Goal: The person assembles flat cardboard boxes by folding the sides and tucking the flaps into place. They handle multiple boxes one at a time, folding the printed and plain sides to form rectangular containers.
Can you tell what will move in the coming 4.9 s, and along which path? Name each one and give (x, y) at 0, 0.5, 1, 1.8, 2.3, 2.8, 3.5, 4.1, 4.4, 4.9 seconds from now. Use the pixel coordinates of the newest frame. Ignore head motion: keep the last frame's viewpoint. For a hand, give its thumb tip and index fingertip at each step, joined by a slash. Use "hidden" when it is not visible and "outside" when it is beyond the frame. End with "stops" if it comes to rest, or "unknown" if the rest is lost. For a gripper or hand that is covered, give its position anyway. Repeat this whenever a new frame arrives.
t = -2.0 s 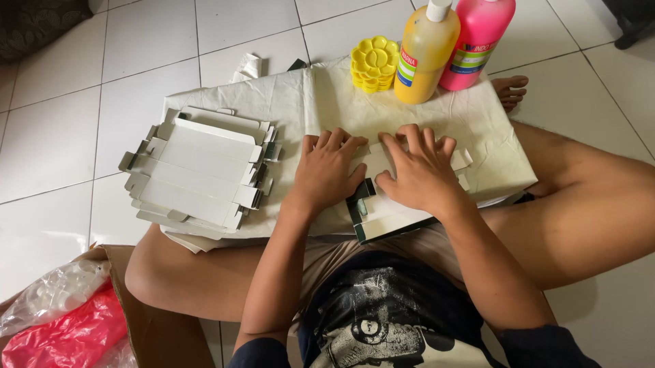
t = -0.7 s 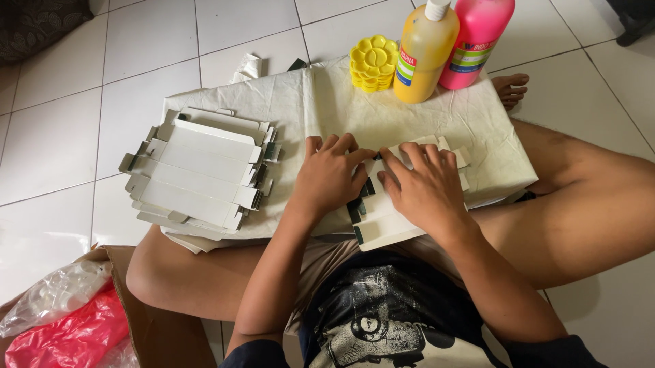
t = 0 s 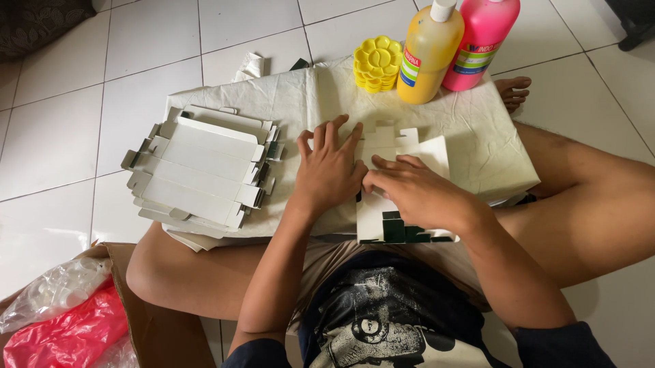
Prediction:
left hand: (354, 163)/(359, 128) (355, 165)/(361, 153) (353, 166)/(365, 152) (353, 164)/(364, 149) (358, 162)/(367, 147) (362, 167)/(373, 146) (369, 166)/(376, 146) (376, 166)/(376, 145) (369, 160)/(375, 140) (373, 165)/(383, 143)
right hand: (386, 193)/(358, 177) (383, 187)/(380, 163) (370, 177)/(378, 151) (371, 175)/(373, 146) (381, 144)/(376, 102) (390, 175)/(388, 155) (387, 175)/(389, 141) (389, 175)/(386, 143) (388, 172)/(386, 140) (404, 151)/(401, 120)

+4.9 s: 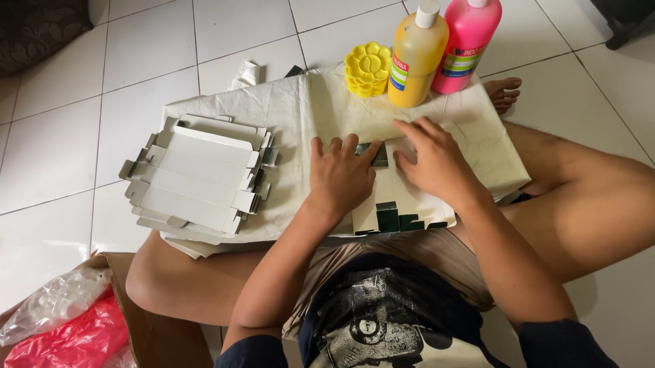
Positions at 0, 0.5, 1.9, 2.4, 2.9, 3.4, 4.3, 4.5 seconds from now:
green printed cardboard box with white inside: (400, 187) (397, 187) (403, 193) (405, 180) (406, 180) (404, 175) stops
left hand: (366, 168)/(376, 146) (378, 170)/(383, 146) (361, 159)/(359, 136) (351, 166)/(354, 148) (353, 157)/(357, 146) (353, 155)/(354, 143) (329, 137)/(345, 129) (344, 148)/(350, 132)
right hand: (397, 154)/(393, 124) (395, 170)/(394, 149) (404, 181)/(391, 173) (419, 134)/(413, 111) (428, 143)/(424, 130) (428, 140)/(427, 128) stops

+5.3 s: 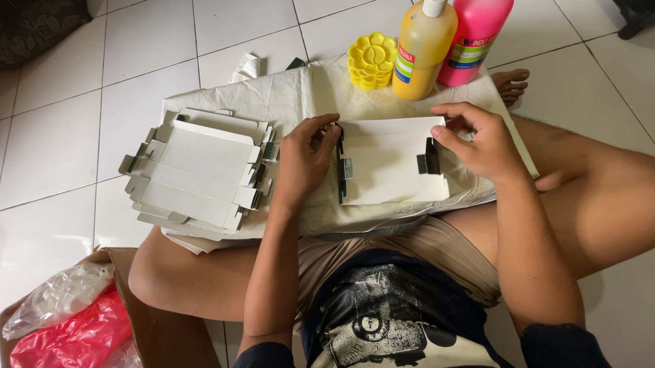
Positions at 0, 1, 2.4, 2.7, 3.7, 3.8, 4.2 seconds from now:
green printed cardboard box with white inside: (392, 162) (395, 164) (395, 173) (394, 171) (393, 199) (392, 200) (386, 183)
left hand: (336, 128)/(337, 119) (334, 135)/(344, 128) (352, 163)/(361, 157) (427, 182)/(398, 139) (350, 166)/(337, 114) (349, 168)/(329, 120) (342, 138)/(342, 135)
right hand: (434, 132)/(435, 110) (426, 137)/(427, 113) (388, 178)/(383, 159) (401, 189)/(392, 162) (392, 192)/(412, 172) (383, 183)/(404, 160) (397, 141)/(383, 108)

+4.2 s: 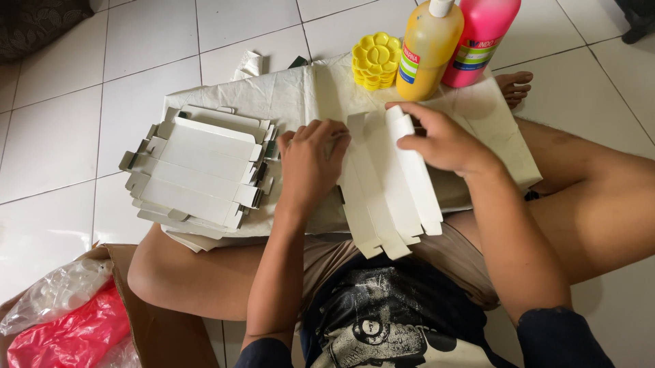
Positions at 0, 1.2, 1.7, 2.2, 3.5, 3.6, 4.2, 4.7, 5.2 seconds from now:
green printed cardboard box with white inside: (389, 184) (385, 191) (391, 197) (389, 183) (366, 192) (365, 192) (375, 193) (377, 188) (372, 192)
left hand: (346, 139)/(345, 136) (355, 139)/(346, 138) (356, 135)/(349, 145) (347, 136)/(359, 116) (305, 135)/(334, 122) (317, 140)/(325, 129) (353, 142)/(345, 138) (338, 136)/(334, 122) (346, 145)/(343, 138)
right hand: (400, 142)/(387, 109) (385, 135)/(385, 129) (382, 140)/(382, 134) (402, 121)/(405, 115) (392, 138)/(397, 139) (396, 134)/(402, 134) (378, 132)/(376, 134) (378, 127)/(376, 127) (378, 138)/(372, 137)

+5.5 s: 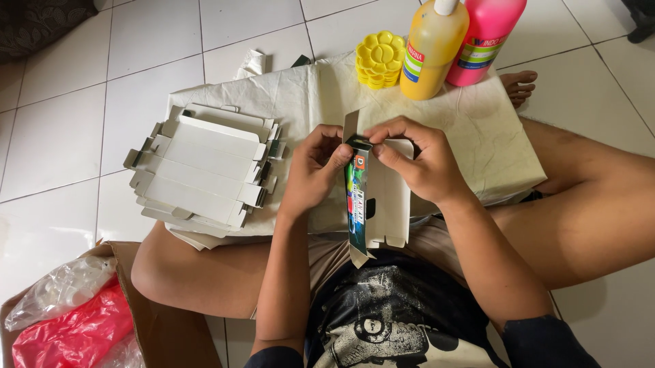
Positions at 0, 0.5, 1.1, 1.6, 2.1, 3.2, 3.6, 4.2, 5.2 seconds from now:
green printed cardboard box with white inside: (376, 192) (355, 200) (356, 206) (362, 192) (365, 204) (356, 205) (343, 204) (346, 214) (338, 193)
left hand: (350, 146)/(349, 138) (342, 139)/(351, 136) (340, 136)/(345, 136) (376, 165)/(375, 128) (376, 179)/(373, 134) (378, 170)/(371, 153) (375, 169)/(372, 155) (380, 165)/(373, 152) (371, 165)/(371, 141)
right hand: (375, 146)/(373, 141) (378, 157)/(370, 149) (380, 146)/(375, 140) (398, 132)/(408, 129) (380, 151)/(388, 136) (376, 162)/(379, 171) (380, 159)/(388, 175) (377, 168)/(386, 173) (392, 150)/(385, 159)

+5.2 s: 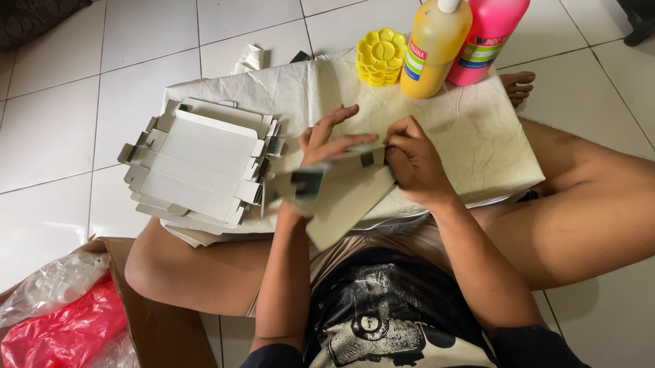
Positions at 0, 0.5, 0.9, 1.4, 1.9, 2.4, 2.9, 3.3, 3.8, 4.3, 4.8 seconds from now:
green printed cardboard box with white inside: (338, 191) (351, 131) (394, 157) (361, 183) (372, 181) (373, 177) (375, 179) (373, 179) (373, 181) stops
left hand: (371, 163)/(372, 139) (356, 148)/(362, 147) (377, 169)/(369, 132) (356, 163)/(350, 110) (369, 170)/(366, 122) (366, 162)/(363, 124) (364, 163)/(362, 130) (363, 163)/(361, 130) (364, 165)/(363, 138) (364, 166)/(359, 127) (365, 164)/(364, 134)
right hand: (393, 148)/(385, 158) (413, 134)/(402, 135) (400, 147)/(424, 107) (357, 163)/(370, 115) (378, 125)/(379, 116) (386, 116)/(383, 108) (388, 114)/(392, 112) (386, 114)/(392, 119) (389, 114)/(393, 119) (381, 121)/(381, 119) (384, 119)/(383, 121)

